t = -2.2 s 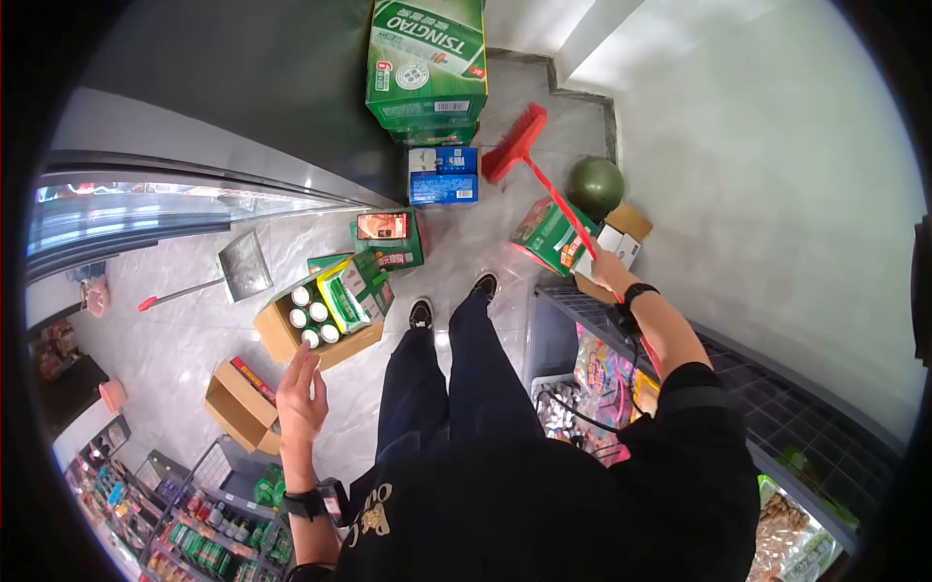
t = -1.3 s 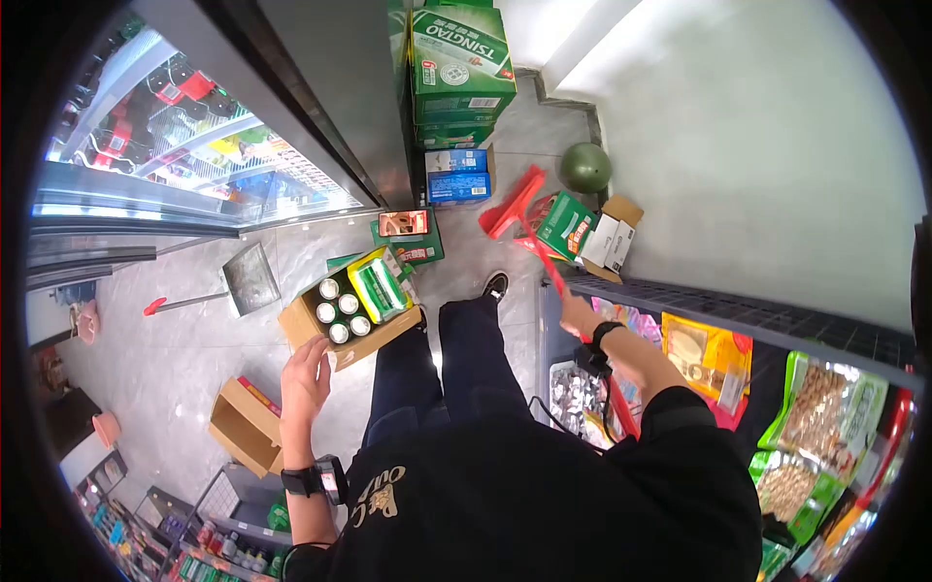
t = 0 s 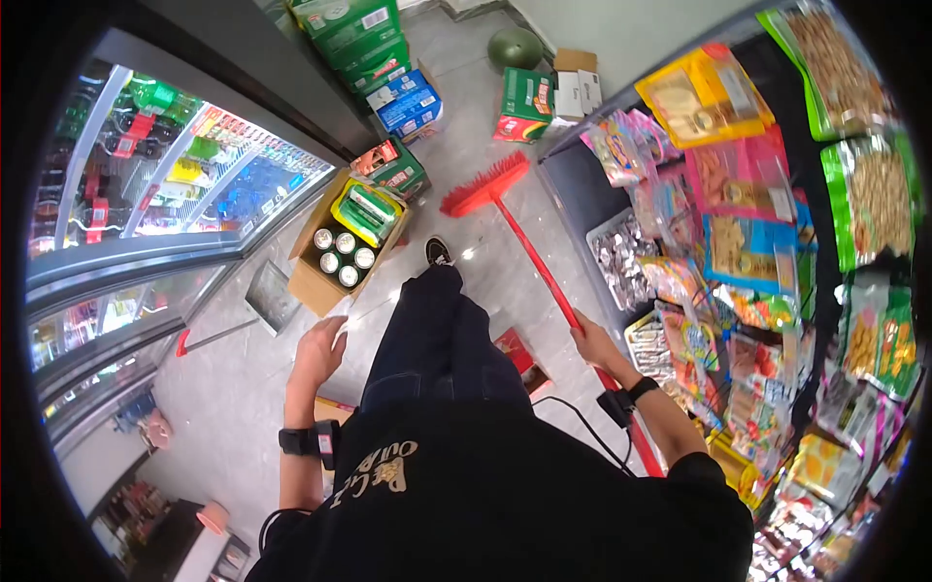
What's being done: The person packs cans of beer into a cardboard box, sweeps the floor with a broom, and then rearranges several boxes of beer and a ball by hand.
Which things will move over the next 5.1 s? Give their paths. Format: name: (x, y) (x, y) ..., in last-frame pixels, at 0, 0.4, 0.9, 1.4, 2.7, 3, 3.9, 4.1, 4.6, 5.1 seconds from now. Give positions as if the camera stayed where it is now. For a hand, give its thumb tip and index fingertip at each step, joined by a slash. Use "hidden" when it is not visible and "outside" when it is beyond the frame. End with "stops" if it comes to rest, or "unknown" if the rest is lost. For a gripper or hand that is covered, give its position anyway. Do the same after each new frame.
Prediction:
red broom: (542, 271) (530, 268) (577, 403) (554, 340) (586, 415) (595, 426) (485, 534) (446, 527) (453, 544) (458, 523)
left hand: (344, 336)/(345, 320) (332, 381)/(334, 365) (322, 352)/(328, 336) (352, 383)/(357, 367) (406, 399)/(415, 385) (384, 406)/(392, 392) (405, 348)/(418, 339) (410, 339)/(424, 332) (416, 366)/(430, 359) (380, 401)/(389, 389)
right hand: (572, 326)/(572, 304) (554, 346)/(557, 324) (596, 477)/(598, 459) (573, 397)/(573, 371) (588, 459)/(592, 442) (598, 482)/(604, 466) (442, 560)/(443, 555) (403, 561)/(406, 556) outside outside

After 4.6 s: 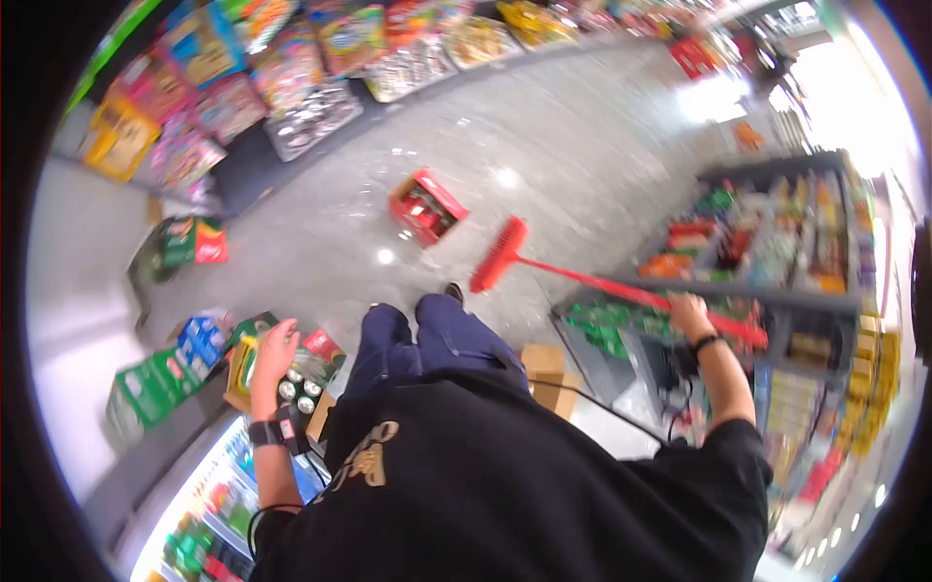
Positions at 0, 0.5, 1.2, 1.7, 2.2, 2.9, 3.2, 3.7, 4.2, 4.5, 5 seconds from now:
red broom: (594, 281) (571, 272) (600, 259) (509, 290) (304, 312) (129, 272) (95, 305) (82, 341) (61, 340) (102, 300) (93, 276)
left hand: (297, 336)/(294, 322) (340, 371)/(333, 361) (364, 369)/(356, 360) (327, 373)/(322, 366) (268, 421)/(265, 412) (168, 360)/(170, 358) (114, 373)/(112, 372) (108, 376)/(104, 397) (85, 332)/(91, 346) (121, 284)/(122, 284) (105, 269)/(108, 267)
right hand: (671, 309)/(669, 301) (677, 300)/(669, 281) (668, 305)/(664, 299) (640, 337)/(638, 329) (444, 321)/(433, 310) (151, 236)/(156, 237) (102, 294)/(103, 292) (82, 339)/(84, 338) (54, 321)/(58, 325) (73, 281)/(80, 286) (78, 267)/(78, 268)

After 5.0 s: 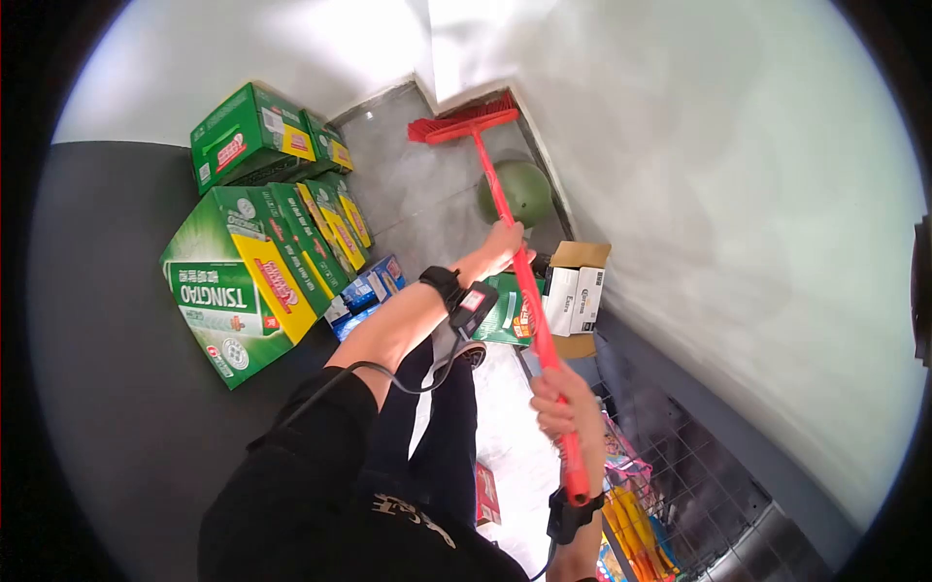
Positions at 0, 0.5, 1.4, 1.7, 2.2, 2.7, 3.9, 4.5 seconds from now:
red broom: (518, 262) (517, 271) (532, 348) (556, 391) (573, 441) (531, 386) (476, 383) (484, 380)
dark green ball: (515, 195) (515, 195) (515, 195) (508, 186) (462, 157) (454, 143) (374, 145) (374, 145)
left hand: (522, 225)/(523, 229) (532, 259)/(524, 267) (540, 341)/(534, 341) (570, 413)/(558, 409) (587, 486)/(587, 493) (548, 403)/(545, 403) (493, 383)/(487, 386) (501, 399)/(494, 399)
right hand: (551, 369)/(546, 382) (561, 402)/(532, 379) (571, 526)/(547, 495) outside/(563, 575) outside outside/(554, 544) (500, 574)/(497, 546) (503, 554)/(519, 527)

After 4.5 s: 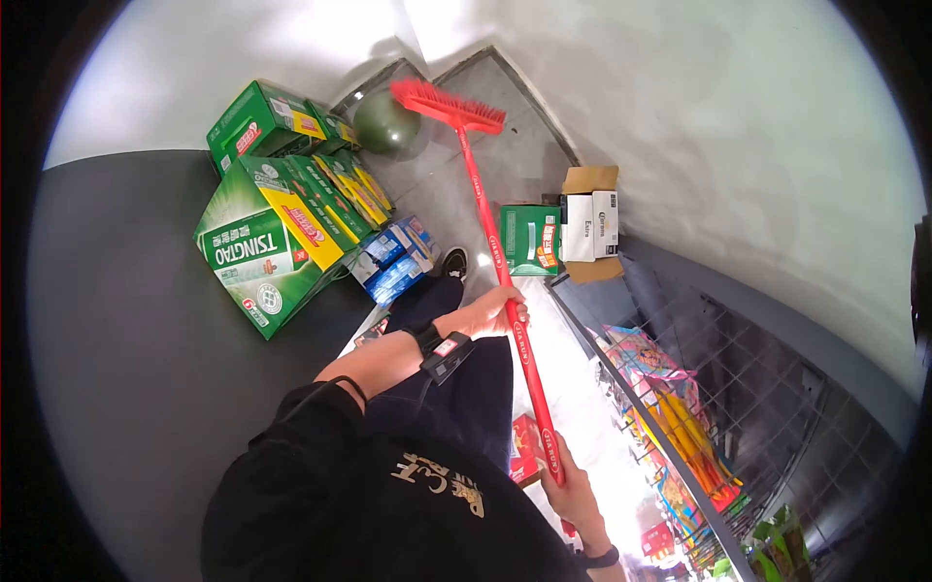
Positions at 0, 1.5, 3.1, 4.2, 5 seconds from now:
red broom: (504, 276) (527, 255) (487, 392) (509, 346) (524, 448)
left hand: (525, 299)/(519, 300) (537, 286)/(531, 287) (494, 366)/(483, 357) (529, 323)/(527, 322) (550, 422)/(549, 414)
right hand: (548, 471)/(561, 434) (519, 432)/(536, 390) (499, 505)/(506, 474) (548, 459)/(526, 447) (570, 537)/(561, 529)

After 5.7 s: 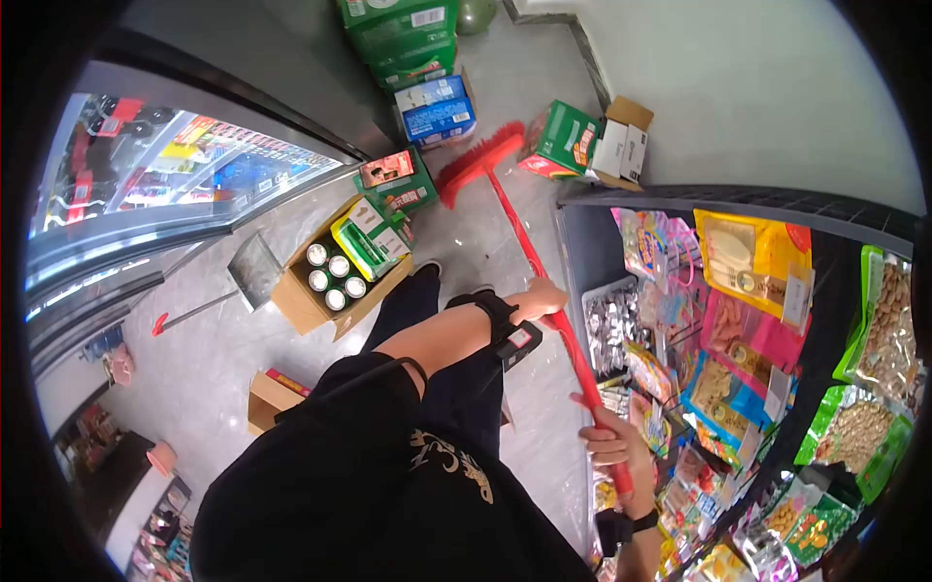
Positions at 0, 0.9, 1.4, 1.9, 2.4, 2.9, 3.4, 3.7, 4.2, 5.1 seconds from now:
red broom: (539, 271) (565, 515) (562, 579) (604, 550) (636, 515) (645, 479) (631, 496) (631, 496) hidden hidden
left hand: (563, 305)/(562, 306) (553, 462)/(537, 463) (477, 359)/(467, 367) (419, 344)/(412, 357) (326, 340)/(326, 350) (296, 364)/(299, 355) (305, 351)/(303, 352) (356, 273)/(354, 277) (357, 223)/(360, 228) outside/(409, 2)
right hand: (603, 411)/(575, 400) outside/(584, 580) outside (652, 563)/(641, 557) (680, 525)/(673, 528) (686, 487)/(685, 489) (619, 451)/(617, 450) unknown

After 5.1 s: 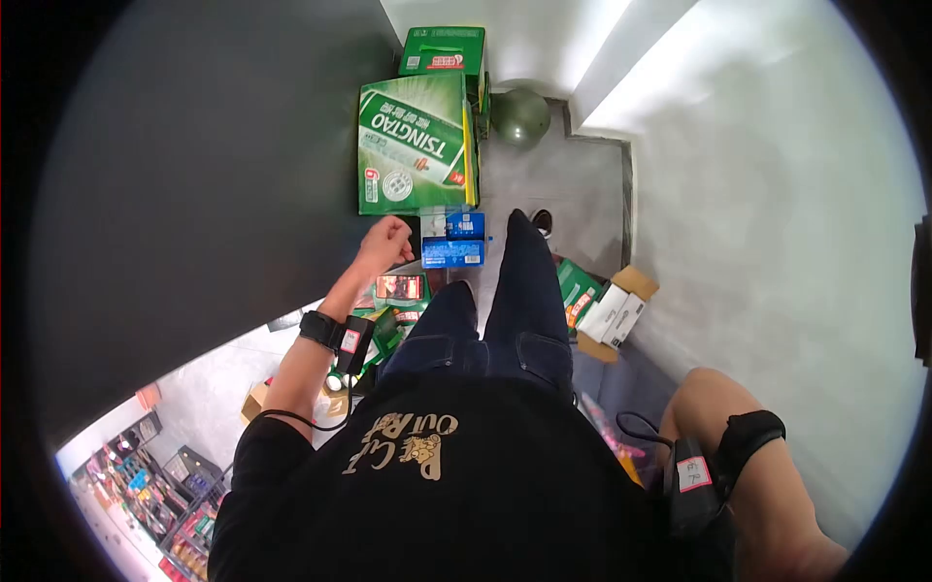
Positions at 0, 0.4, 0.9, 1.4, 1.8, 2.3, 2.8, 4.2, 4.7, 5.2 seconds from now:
dark green ball: (520, 118) (520, 118) (520, 118) (519, 122) (536, 161) (597, 169) (604, 166) hidden (602, 158) (602, 158)
small green beer carton with green handle: (444, 52) (444, 52) (444, 52) (444, 52) (444, 52) (444, 52) (444, 52) (529, 90) (598, 183) (602, 210)
left hand: (407, 228)/(408, 231) (439, 84)/(427, 65) (444, 78)/(433, 66) (437, 91)/(413, 80) (439, 87)/(410, 79) (443, 83)/(413, 78) (440, 84)/(428, 71) stops

